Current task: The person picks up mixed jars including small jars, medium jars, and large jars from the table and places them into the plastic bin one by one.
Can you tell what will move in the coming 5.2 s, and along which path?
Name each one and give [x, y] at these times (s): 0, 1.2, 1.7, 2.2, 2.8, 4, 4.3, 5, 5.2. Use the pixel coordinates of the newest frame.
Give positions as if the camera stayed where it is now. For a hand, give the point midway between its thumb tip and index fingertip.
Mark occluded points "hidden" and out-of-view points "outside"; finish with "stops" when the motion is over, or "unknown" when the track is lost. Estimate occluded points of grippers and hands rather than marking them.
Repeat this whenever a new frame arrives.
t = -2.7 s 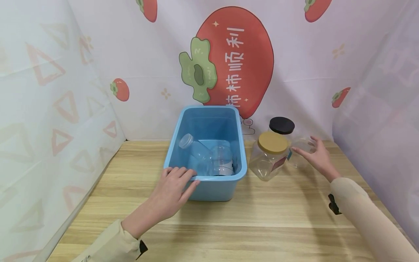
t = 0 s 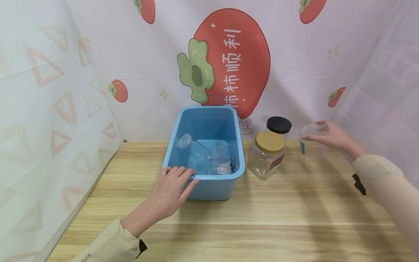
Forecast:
small clear jar with teal label: [313, 141] [313, 127] [310, 121] [305, 116] [297, 112] [278, 108] [276, 109] [268, 107] [266, 107]
right hand: [314, 130] [313, 113] [310, 106] [305, 102] [295, 98] [275, 95] [271, 96] [264, 94] [261, 94]

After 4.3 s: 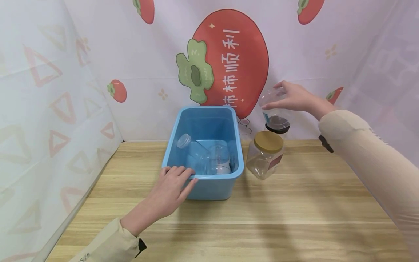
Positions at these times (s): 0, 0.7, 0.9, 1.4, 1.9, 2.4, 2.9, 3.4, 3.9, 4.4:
small clear jar with teal label: [274, 108] [267, 107] [264, 107] [258, 106] [252, 106] [247, 107] [240, 107] [233, 108] [226, 110] [221, 112]
right hand: [270, 96] [262, 94] [259, 94] [252, 93] [246, 94] [240, 95] [234, 96] [226, 96] [219, 99] [214, 101]

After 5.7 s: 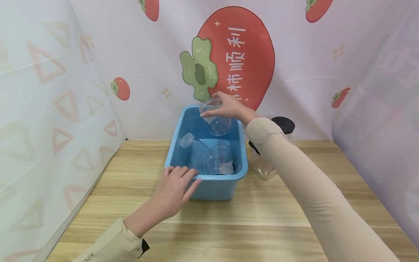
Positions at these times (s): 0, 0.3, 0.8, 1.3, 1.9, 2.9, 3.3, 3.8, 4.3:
small clear jar with teal label: [215, 116] [214, 117] [203, 140] stops
right hand: [207, 106] [206, 104] [219, 98] [239, 95] [248, 101] [267, 118] [270, 124] [272, 130] [273, 136]

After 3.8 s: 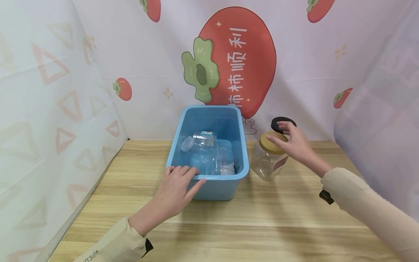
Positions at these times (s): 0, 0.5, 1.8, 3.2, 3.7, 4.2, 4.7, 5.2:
large clear jar with gold lid: [270, 156] [268, 156] [268, 157] [267, 157] [267, 156] [267, 154] [268, 152] [268, 147]
right hand: [274, 130] [275, 136] [274, 143] [271, 141] [268, 140] [267, 137] [266, 134] [266, 129]

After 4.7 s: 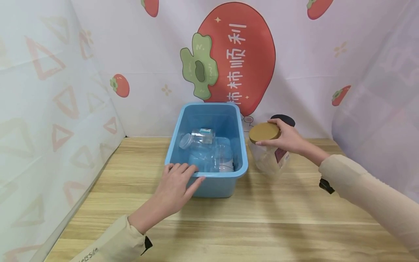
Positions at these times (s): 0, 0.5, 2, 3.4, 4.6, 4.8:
large clear jar with gold lid: [268, 149] [269, 145] [270, 132] [269, 119] [261, 110] [258, 109]
right hand: [265, 131] [265, 127] [265, 113] [261, 99] [251, 90] [249, 89]

